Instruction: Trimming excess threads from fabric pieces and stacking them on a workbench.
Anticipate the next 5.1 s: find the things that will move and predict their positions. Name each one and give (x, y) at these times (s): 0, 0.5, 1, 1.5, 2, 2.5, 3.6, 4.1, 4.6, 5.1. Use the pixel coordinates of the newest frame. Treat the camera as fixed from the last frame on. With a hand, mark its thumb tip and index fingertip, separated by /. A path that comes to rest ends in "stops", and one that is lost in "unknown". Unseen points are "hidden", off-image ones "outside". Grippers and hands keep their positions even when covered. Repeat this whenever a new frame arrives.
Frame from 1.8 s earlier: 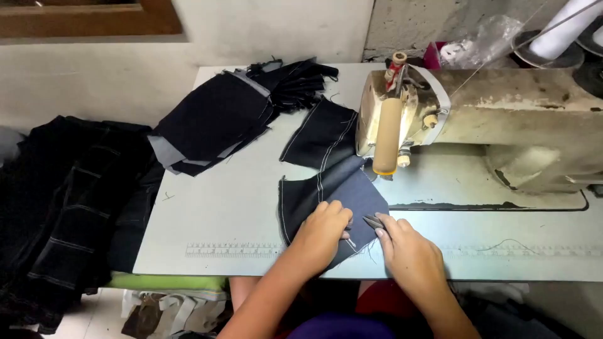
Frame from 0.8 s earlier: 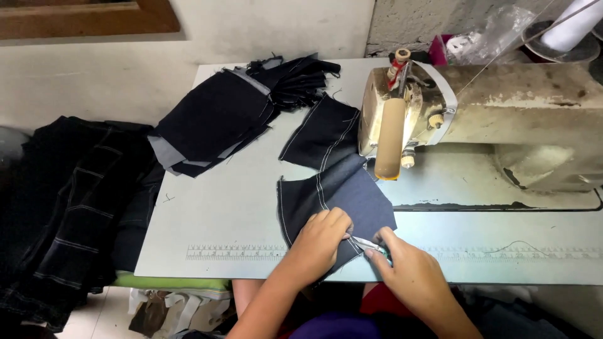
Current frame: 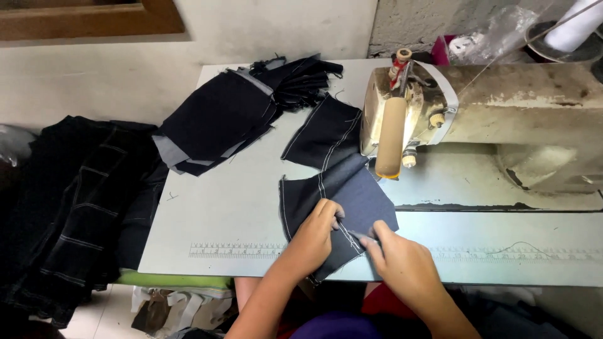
teal-handled thread snips: (367, 239) (364, 231) (377, 226) (381, 236) (386, 240) (387, 240) (392, 254) (388, 244) (385, 252) (387, 255)
denim pocket piece with white double stitching: (334, 215) (337, 218) (350, 208) (350, 207) (352, 209) (351, 212) (356, 213) (355, 212) (352, 209) (350, 210)
left hand: (318, 229)/(341, 222) (316, 232)/(278, 220) (345, 241)/(325, 210) (353, 236)/(327, 212) (351, 235)/(329, 215) (348, 232)/(324, 210) (359, 238)/(339, 212) (360, 241)/(340, 216) (352, 235)/(336, 214) (348, 232)/(333, 211)
right hand: (362, 241)/(383, 248) (367, 235)/(364, 229) (365, 225)/(363, 228) (367, 236)/(362, 235) (368, 234)/(372, 243) (395, 240)/(377, 249) (375, 251)/(386, 260) (376, 243)/(376, 243) (383, 249)/(373, 240) (383, 252)/(381, 247)

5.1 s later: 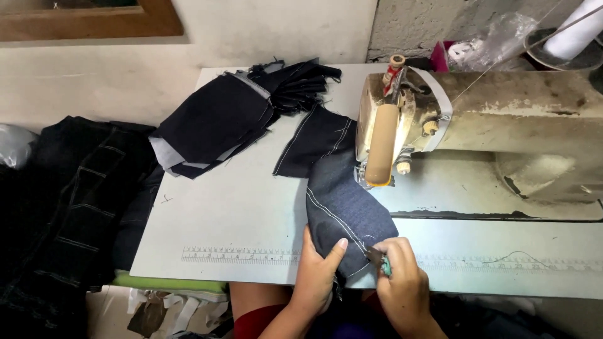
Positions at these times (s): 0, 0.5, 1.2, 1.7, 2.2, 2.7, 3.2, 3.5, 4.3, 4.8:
teal-handled thread snips: (383, 263) (396, 253) (397, 264) (408, 270) (397, 269) (405, 233) (364, 222) (353, 230) (367, 287) (372, 220)
denim pocket piece with white double stitching: (347, 217) (346, 217) (346, 216) (346, 220) (348, 219) (319, 242) (336, 271) (338, 284) (319, 299) (347, 257)
denim pocket piece with white double stitching: (317, 142) (317, 142) (317, 142) (317, 142) (317, 142) (320, 153) (306, 184) (319, 190) (304, 200) (292, 248)
left hand: (343, 239)/(329, 217) (343, 239)/(327, 215) (332, 235)/(322, 213) (332, 236)/(322, 213) (335, 237)/(325, 215) (343, 285)/(350, 259) (335, 249)/(321, 214) (339, 273)/(331, 213) (289, 223)/(295, 223) (288, 227)/(257, 186)
right hand: (380, 260)/(377, 254) (381, 244)/(378, 253) (386, 268)/(386, 255) (395, 274)/(393, 262) (384, 270)/(380, 261) (398, 235)/(402, 228) (368, 224)/(382, 227) (353, 236)/(370, 234) (346, 299)/(356, 296) (355, 228)/(366, 224)

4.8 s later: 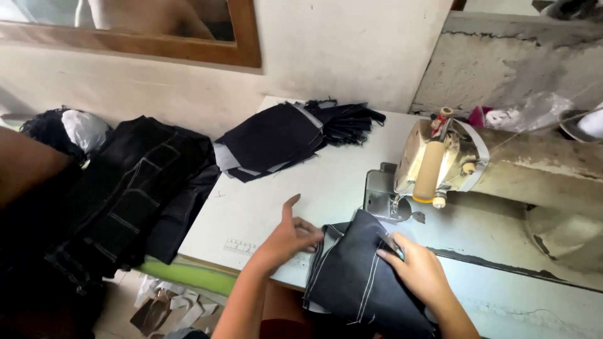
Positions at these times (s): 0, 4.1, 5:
teal-handled thread snips: (396, 249) hidden (555, 288)
plain denim pocket piece with grey reverse: (269, 137) (320, 254) (328, 265)
left hand: (323, 234)/(300, 196) (321, 227)/(366, 224) (383, 222)/(377, 202)
right hand: (379, 252)/(390, 252) (380, 265)/(380, 239) (389, 277)/(384, 243)

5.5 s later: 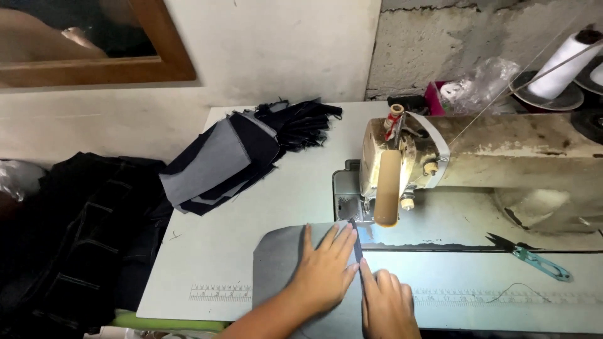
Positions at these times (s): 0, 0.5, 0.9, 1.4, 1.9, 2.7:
plain denim pocket piece with grey reverse: (305, 275) (314, 264) (313, 260) (313, 250) (315, 235) (313, 199)
left hand: (359, 265)/(354, 232) (367, 253)/(365, 220) (365, 246)/(364, 214) (361, 256)/(366, 228) (355, 275)/(367, 257) (345, 232)/(361, 231)
right hand: (367, 296)/(363, 261) (371, 287)/(370, 253) (372, 281)/(370, 248) (377, 292)/(373, 258) (376, 288)/(372, 260) (380, 260)/(368, 233)

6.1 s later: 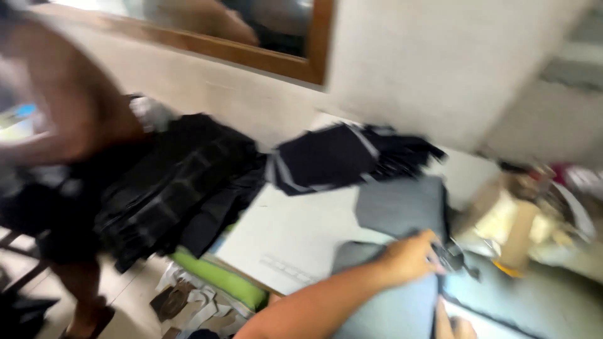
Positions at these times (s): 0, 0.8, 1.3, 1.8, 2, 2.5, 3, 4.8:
plain denim pocket piece with grey reverse: (386, 294) (374, 302) (374, 290) (386, 283) (382, 281) (380, 281) (385, 267) (417, 219)
left hand: (443, 272)/(439, 245) (443, 310)/(441, 274) (442, 293)/(444, 263) (444, 291)/(445, 271) (433, 289)/(441, 281) (432, 312)/(445, 289) (421, 305)/(440, 300) (404, 181)/(406, 180)
right hand: (437, 323)/(436, 298) outside/(434, 326) outside/(433, 316) unknown

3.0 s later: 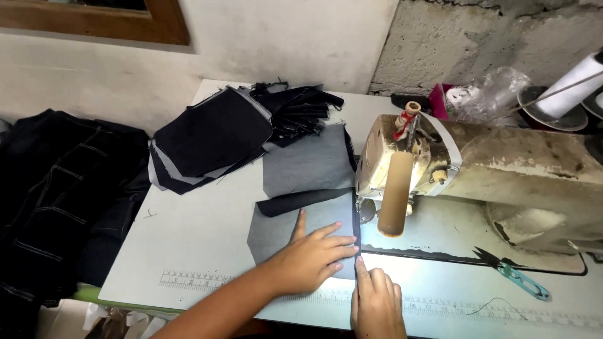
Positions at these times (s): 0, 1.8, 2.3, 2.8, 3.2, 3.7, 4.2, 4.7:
plain denim pocket piece with grey reverse: (307, 160) (311, 153) (326, 248) (310, 266) (296, 251) hidden hidden hidden
plain denim pocket piece with grey reverse: (303, 235) (329, 173) (329, 173) (303, 204) (336, 198) (320, 212) stops
left hand: (340, 264)/(358, 252) (309, 138)/(310, 136) (327, 241)/(336, 225) (269, 172)/(262, 160) (276, 220)/(278, 209) (283, 228)/(264, 189) (270, 228)/(257, 207) (302, 209)/(306, 209)

